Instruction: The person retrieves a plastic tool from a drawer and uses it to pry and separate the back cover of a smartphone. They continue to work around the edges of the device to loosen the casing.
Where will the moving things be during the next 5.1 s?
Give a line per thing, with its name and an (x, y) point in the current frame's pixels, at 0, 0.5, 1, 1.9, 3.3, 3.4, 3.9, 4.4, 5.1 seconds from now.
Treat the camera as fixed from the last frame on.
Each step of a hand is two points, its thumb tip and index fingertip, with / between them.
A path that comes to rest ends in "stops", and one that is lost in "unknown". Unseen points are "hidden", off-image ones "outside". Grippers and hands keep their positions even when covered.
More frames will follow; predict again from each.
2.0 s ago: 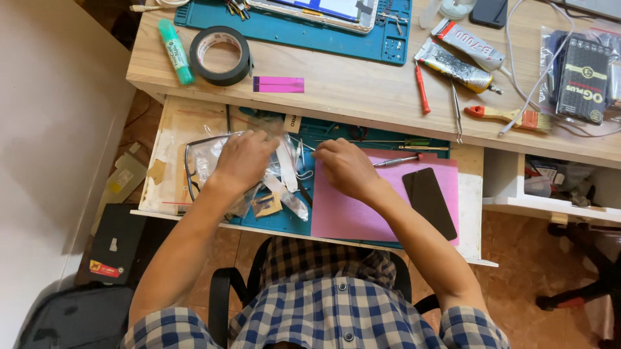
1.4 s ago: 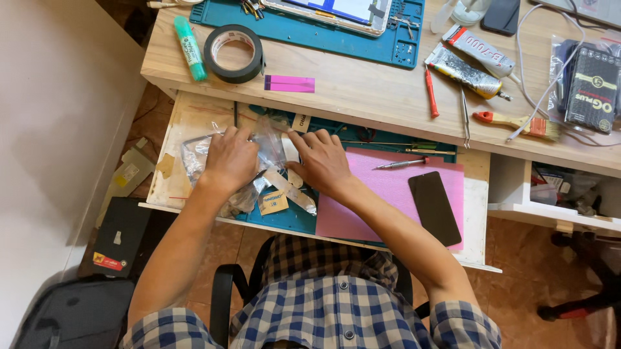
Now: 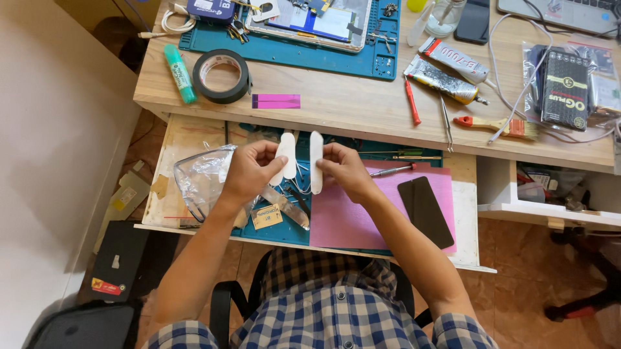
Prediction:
dark blue smartphone: hidden hidden hidden outside outside outside outside (396, 168) (324, 121)
white plastic pry strip: (288, 155) (346, 156) (368, 106) (380, 113) (376, 106) stops
white plastic pry strip: (278, 167) hidden hidden (365, 97) stops
long white plastic strip: (316, 162) hidden hidden hidden hidden hidden hidden (282, 170) (282, 170)
left hand: (288, 165)/(289, 157) (349, 163)/(353, 149) (372, 105)/(371, 86) (381, 115)/(389, 103) (382, 107)/(387, 97) (383, 107)/(388, 97) (379, 96)/(384, 73) (403, 181)/(420, 152) (317, 114)/(316, 99)
right hand: (316, 166)/(315, 158) (373, 171)/(367, 168) (569, 168)/(568, 157) outside outside outside outside (424, 179)/(409, 173) (376, 147)/(383, 112)

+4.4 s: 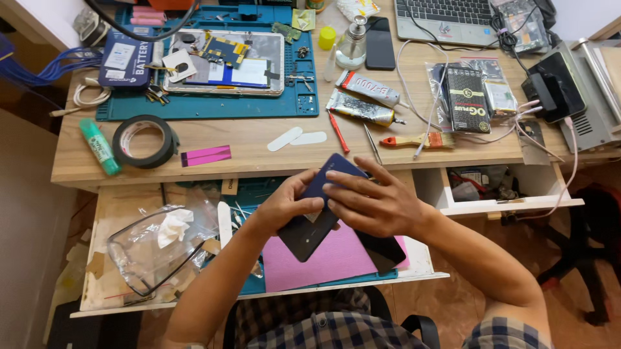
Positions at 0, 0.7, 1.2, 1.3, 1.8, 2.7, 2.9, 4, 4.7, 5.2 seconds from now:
dark blue smartphone: (320, 207) (251, 171) (235, 173) (236, 175) (241, 178) (259, 179) (268, 187) (270, 187) (265, 187) (263, 185)
white plastic pry strip: (309, 139) (309, 139) (302, 140) (301, 141) (298, 143) (312, 168) (305, 170) (333, 168) (309, 176) (298, 189)
left hand: (329, 219)/(342, 186) (240, 167)/(237, 152) (191, 165)/(232, 147) (192, 167)/(235, 149) (199, 168)/(244, 152) (261, 175)/(246, 155) (276, 179)/(278, 173) (270, 178)/(263, 161) (232, 172)/(248, 152) (234, 175)/(268, 159)
right hand: (340, 219)/(328, 214) (313, 180)/(312, 148) (299, 154)/(290, 141) (301, 138)/(298, 135) (289, 165)/(290, 136) (316, 160)/(315, 154) (309, 165)/(309, 159) (336, 161)/(326, 148) (300, 185)/(300, 167) (293, 191)/(293, 189)

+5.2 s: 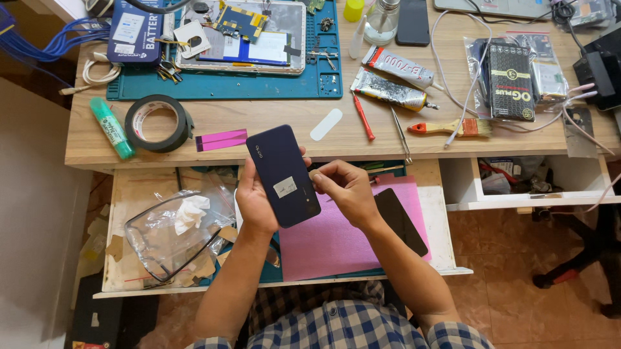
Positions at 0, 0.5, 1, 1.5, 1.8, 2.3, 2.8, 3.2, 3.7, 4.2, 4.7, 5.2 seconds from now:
dark blue smartphone: (283, 175) (284, 178) (283, 179) (286, 180) (287, 180) (290, 182) (303, 188) (312, 194) (316, 198) (315, 201) (312, 198) (276, 178)
white plastic pry strip: (318, 178) (318, 178) (317, 177) (318, 177) (317, 175) (319, 172) (328, 164) (335, 160) (341, 156) (343, 158) (341, 159) (320, 185)
left hand: (253, 165)/(289, 148) (256, 171)/(296, 152) (257, 175)/(297, 155) (262, 178)/(297, 157) (261, 179)/(296, 156) (267, 179)/(302, 159) (281, 185)/(309, 170) (287, 190)/(319, 173) (297, 193)/(331, 183) (295, 192)/(330, 189) (290, 184)/(327, 175) (241, 175)/(275, 150)
right hand: (315, 182)/(315, 179) (317, 179)/(316, 181) (315, 180)/(315, 183) (316, 181)/(316, 183) (315, 180)/(316, 186) (317, 178)/(317, 185) (327, 168)/(326, 175) (334, 160)/(333, 168) (340, 158)/(338, 161) (340, 162)/(339, 165) (335, 163)/(335, 163) (309, 187)/(308, 185)

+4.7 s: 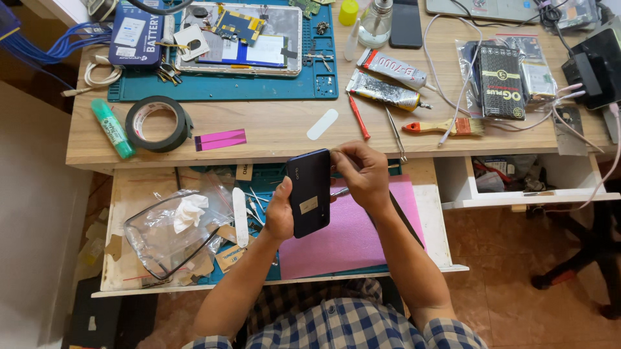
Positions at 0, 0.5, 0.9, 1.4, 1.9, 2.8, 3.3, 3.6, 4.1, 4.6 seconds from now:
dark blue smartphone: (309, 193) (273, 174) (272, 175) (272, 175) (272, 176) (272, 175) (266, 175) (258, 173) (276, 176) (293, 183)
white plastic pry strip: (337, 155) (316, 181) (316, 180) (314, 179) (314, 179) (317, 178) (317, 185) (315, 187) (317, 179) (323, 171)
left hand: (287, 180)/(322, 170) (239, 172)/(272, 148) (242, 174)/(270, 148) (244, 175)/(272, 149) (240, 177)/(268, 148) (244, 178)/(271, 150) (233, 174)/(262, 147) (224, 174)/(253, 145) (250, 178)/(279, 154) (268, 181)/(298, 161)
right hand: (331, 159)/(331, 159) (306, 183)/(305, 181) (307, 183)/(309, 184) (308, 181)/(309, 184) (308, 180)/(308, 183) (309, 182)/(307, 185) (308, 189)/(309, 191) (308, 192)/(308, 194) (311, 181)/(310, 186) (317, 174)/(317, 179)

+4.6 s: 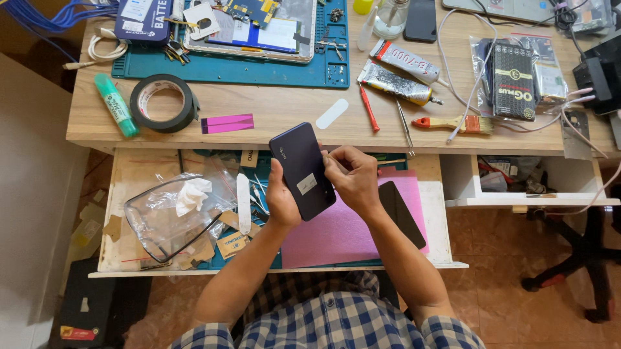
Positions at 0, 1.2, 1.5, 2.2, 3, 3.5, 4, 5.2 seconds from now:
dark blue smartphone: (302, 171) (293, 168) (274, 150) (342, 186) (301, 133) (278, 135) (281, 139) (282, 143)
white plastic pry strip: (333, 160) (326, 167) hidden hidden (339, 145) (330, 158) stops
left hand: (277, 167)/(308, 148) (266, 163)/(303, 142) (228, 152)/(261, 118) (341, 201)/(352, 175) (303, 138)/(295, 124) (246, 139)/(281, 119) (250, 146)/(285, 123) (251, 153)/(290, 130)
right hand: (327, 163)/(326, 168) (323, 172)/(324, 176) (330, 167)/(330, 171) (358, 150)/(356, 148) (349, 144)/(345, 146) (323, 161)/(321, 160) stops

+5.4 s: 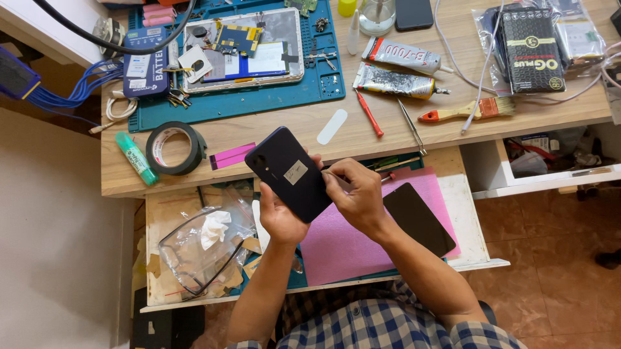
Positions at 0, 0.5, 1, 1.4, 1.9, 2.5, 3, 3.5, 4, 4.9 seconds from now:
dark blue smartphone: (289, 174) (293, 176) (295, 175) (296, 185) (305, 215) (311, 229) (310, 233) (306, 236) (308, 233) (337, 205)
white plastic pry strip: (335, 178) (337, 177) (336, 178) (338, 192) (342, 212) (351, 223) (350, 229) (347, 230) (351, 228) (391, 224)
left hand: (261, 189)/(298, 157) (268, 191)/(300, 158) (270, 191)/(301, 159) (275, 203)/(301, 173) (283, 228)/(317, 200) (271, 216)/(305, 185) (291, 231)/(304, 188) (275, 235)/(298, 190) (273, 226)/(301, 188) (302, 178)/(346, 166)
right hand: (327, 178)/(326, 182) (328, 177)/(329, 181) (328, 177)/(329, 183) (330, 188)/(332, 196) (338, 213)/(339, 221) (348, 224)/(350, 227) (345, 228)/(346, 235) (341, 231)/(342, 236) (347, 229)/(346, 231) (384, 233)/(392, 208)

